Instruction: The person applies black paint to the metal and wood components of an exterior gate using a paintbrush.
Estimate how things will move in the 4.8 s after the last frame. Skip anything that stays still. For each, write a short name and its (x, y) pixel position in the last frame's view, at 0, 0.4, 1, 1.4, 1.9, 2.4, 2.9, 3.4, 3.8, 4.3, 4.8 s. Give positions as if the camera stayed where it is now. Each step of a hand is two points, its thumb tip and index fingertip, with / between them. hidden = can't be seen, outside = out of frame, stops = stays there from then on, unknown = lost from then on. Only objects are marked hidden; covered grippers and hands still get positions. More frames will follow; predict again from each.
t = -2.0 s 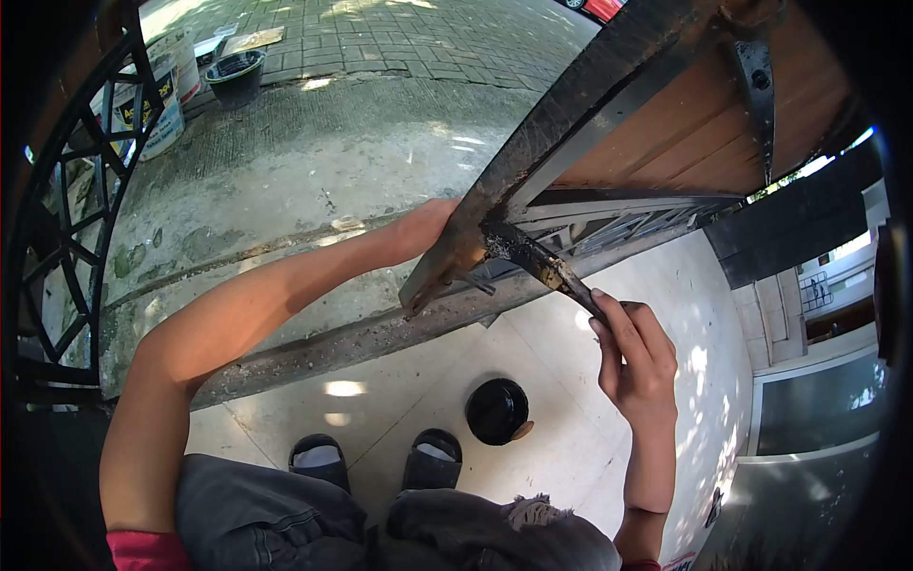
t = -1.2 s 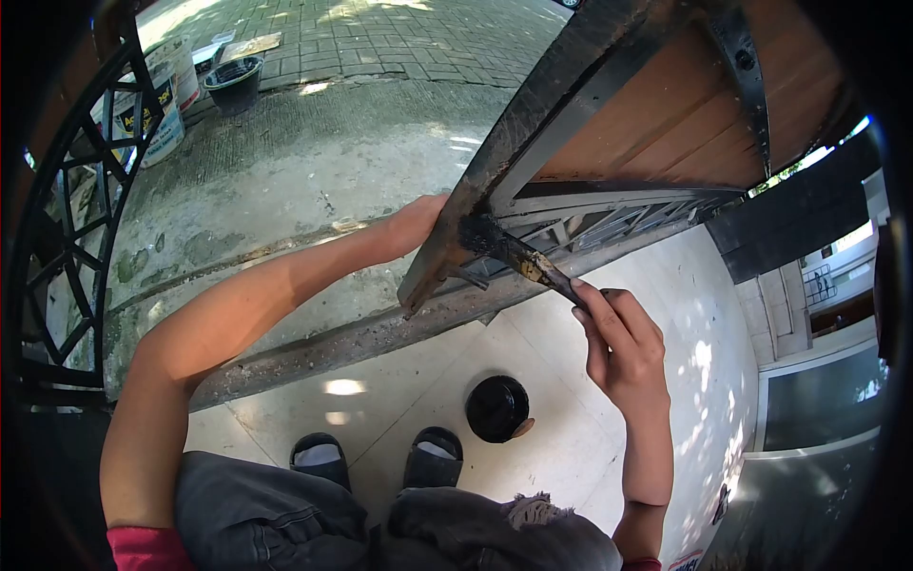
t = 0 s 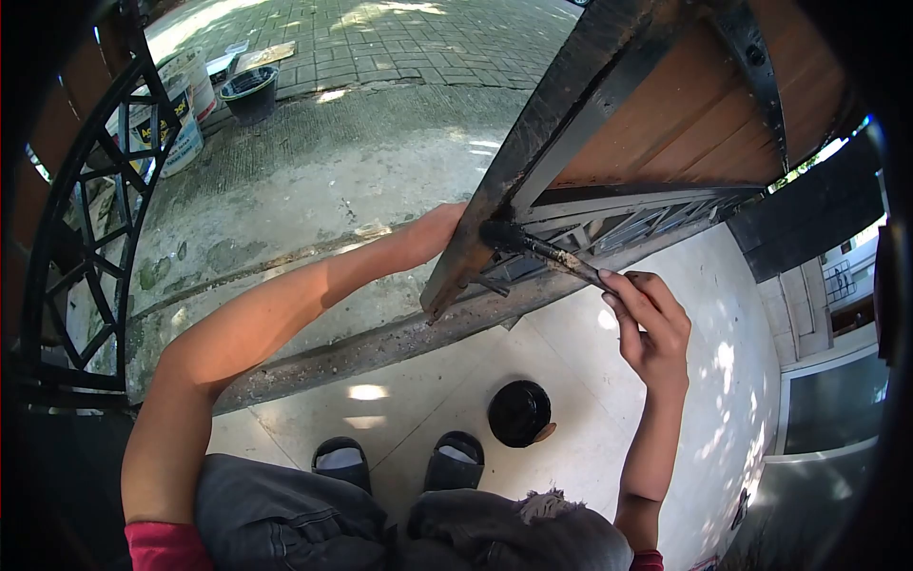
paintbrush with red-tipped handle: (568, 261) (591, 250) (583, 258) (601, 246) (560, 267) (593, 251) (594, 258) (584, 282) (563, 296) (614, 277) (630, 350)
right hand: (620, 297)/(622, 270) (642, 296)/(636, 266) (630, 294)/(633, 270) (646, 269)/(645, 255) (613, 283)/(606, 276) (632, 264)/(624, 259) (638, 273)/(631, 268) (619, 316)/(622, 302) (582, 337)/(592, 322) (631, 308)/(640, 297) (647, 382)/(648, 373)

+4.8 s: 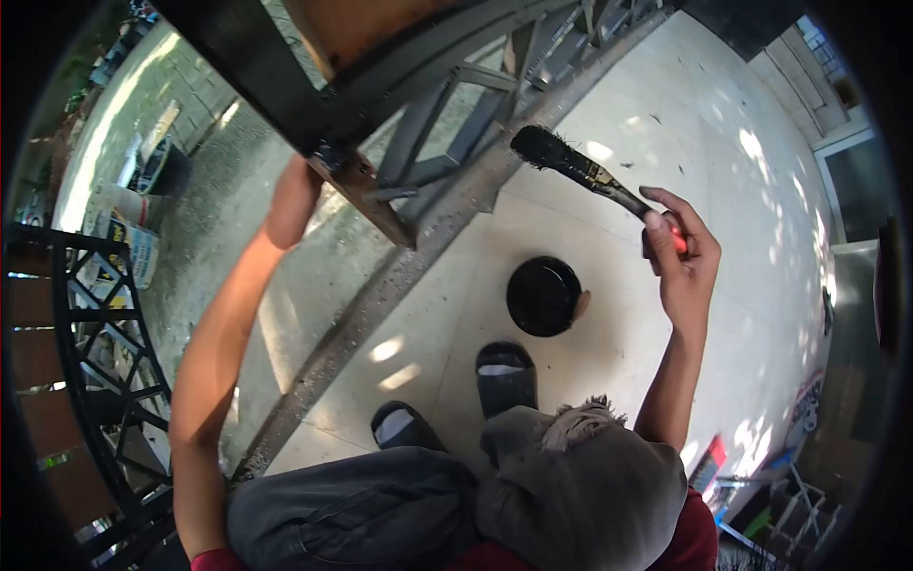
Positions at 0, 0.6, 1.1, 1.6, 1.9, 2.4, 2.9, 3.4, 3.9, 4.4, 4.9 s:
paintbrush with red-tipped handle: (602, 181) (575, 294) (557, 294) (561, 291) (583, 288) (561, 291) (560, 293) (564, 298) (575, 293) (565, 328) (552, 340)
left hand: (334, 148)/(357, 157) (323, 149)/(351, 145) (323, 147)/(345, 144) (323, 146)/(346, 142) (322, 148)/(346, 142) (315, 143)/(344, 140) (322, 147)/(346, 142) (315, 144)/(347, 142) stops
right hand: (645, 217)/(644, 202) (598, 291)/(603, 282) (575, 291)/(581, 282) (580, 289)/(586, 281) (620, 286)/(624, 278) (584, 287)/(590, 283) (578, 288)/(584, 285) (585, 292)/(587, 289) (623, 284)/(622, 281) (607, 352)/(601, 344) (575, 359)/(558, 365)

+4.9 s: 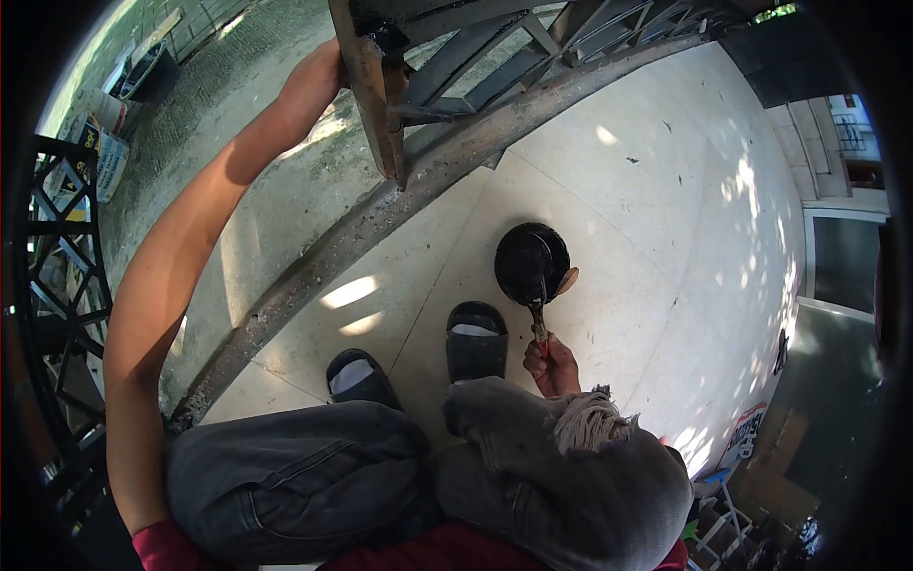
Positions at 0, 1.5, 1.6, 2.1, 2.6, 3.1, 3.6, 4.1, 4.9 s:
paintbrush with red-tipped handle: (536, 310) (551, 129) (572, 126) (580, 140) outside outside hidden hidden hidden
left hand: (357, 38)/(390, 53) (364, 22)/(396, 46) (374, 22)/(401, 47) (402, 6)/(423, 27) (398, 9)/(414, 21) outside/(404, 25) (384, 4)/(404, 23) (385, 11)/(410, 38) (401, 55)/(424, 57)
right hand: (556, 334)/(538, 336) (598, 176)/(566, 172) (614, 169)/(582, 168) (613, 187)/(590, 189) (676, 43)/(640, 26) outside outside unknown

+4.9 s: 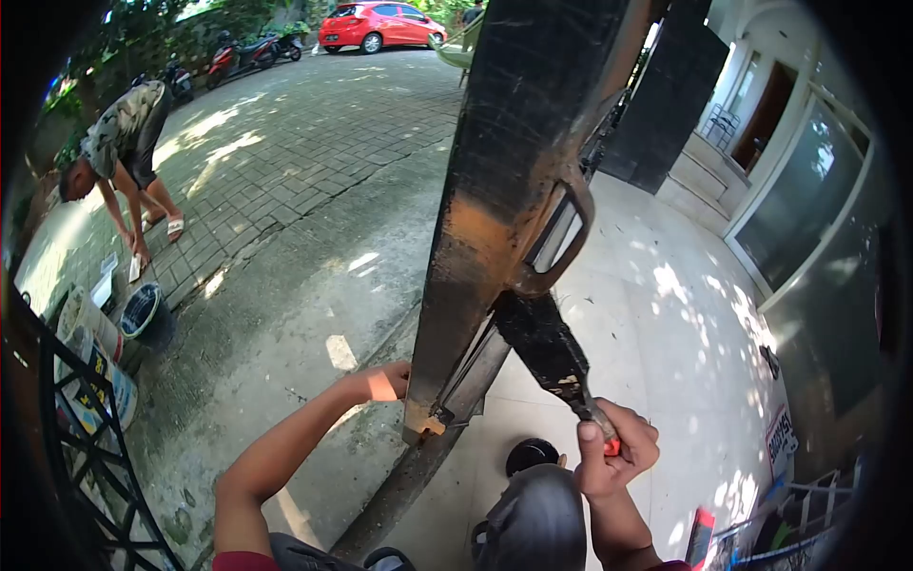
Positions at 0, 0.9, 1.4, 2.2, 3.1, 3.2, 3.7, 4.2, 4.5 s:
paintbrush with red-tipped handle: (568, 381) (558, 406) (664, 330) (710, 313) (636, 339) (664, 325) (670, 310) (655, 296) (654, 315)
left hand: (426, 391)/(433, 382) (426, 396)/(435, 380) (320, 275)/(325, 293) (391, 482)/(366, 471) (405, 501)/(373, 479) (405, 505)/(376, 481) (407, 505)/(378, 483) (422, 506)/(391, 483) (418, 504)/(387, 481)
right hand: (575, 421)/(588, 402) (583, 450)/(567, 443) (688, 357)/(694, 353) (761, 350)/(752, 345) (662, 365)/(678, 371) (681, 362)/(694, 369) (672, 354)/(700, 341) (691, 333)/(696, 332) (677, 326)/(702, 344)

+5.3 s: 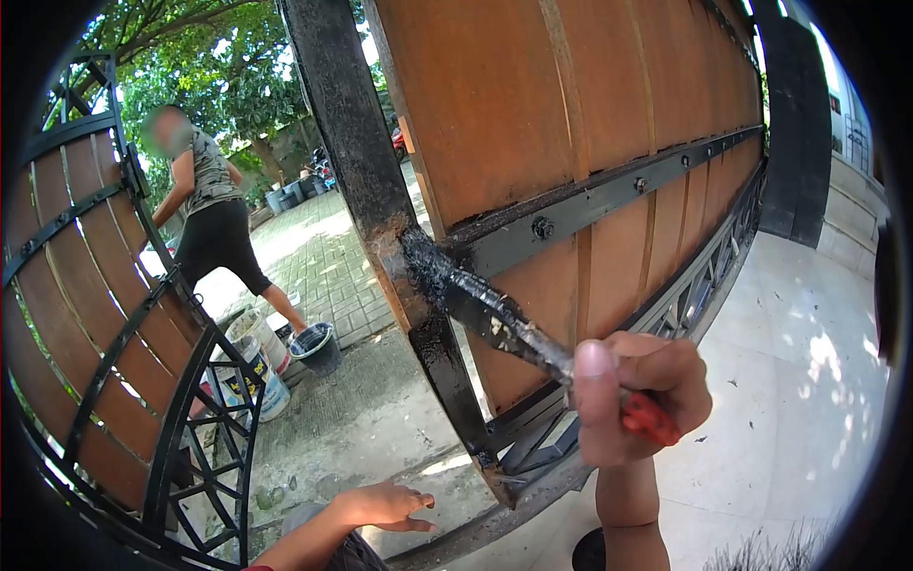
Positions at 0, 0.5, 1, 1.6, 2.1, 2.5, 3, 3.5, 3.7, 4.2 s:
paintbrush with red-tipped handle: (511, 330) (531, 286) (489, 286) (492, 240) (511, 287) (457, 309) (436, 261) (423, 163) (436, 162) (442, 182)
right hand: (576, 345)/(612, 384) (590, 306)/(630, 357) (577, 267)/(644, 343) (600, 227)/(665, 322) (585, 274)/(650, 347) (574, 284)/(660, 326) (498, 115)/(597, 32) (458, 5)/(539, 9) (482, 4)/(566, 13) (512, 38)/(624, 81)

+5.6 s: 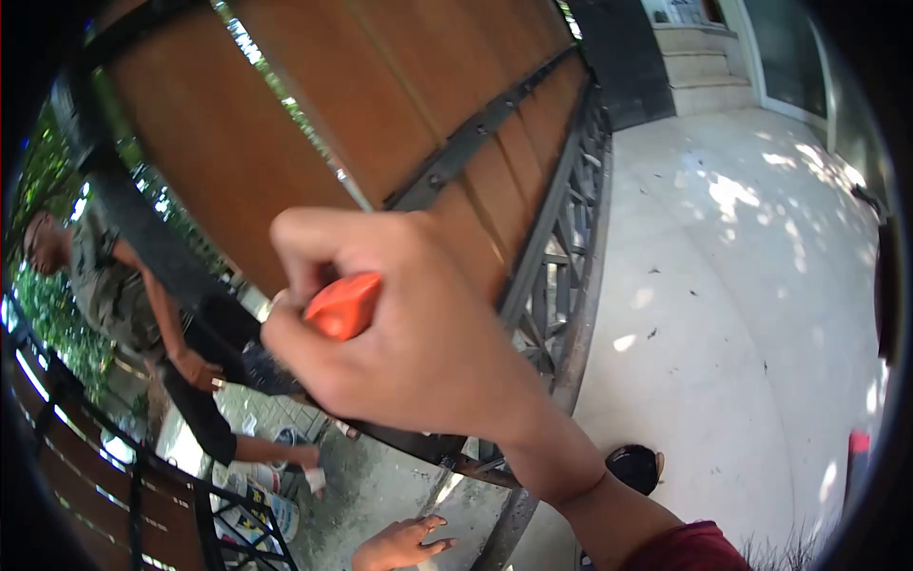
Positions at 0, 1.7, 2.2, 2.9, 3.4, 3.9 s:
paintbrush with red-tipped handle: (297, 335) hidden hidden (389, 285) (318, 370) (334, 399)

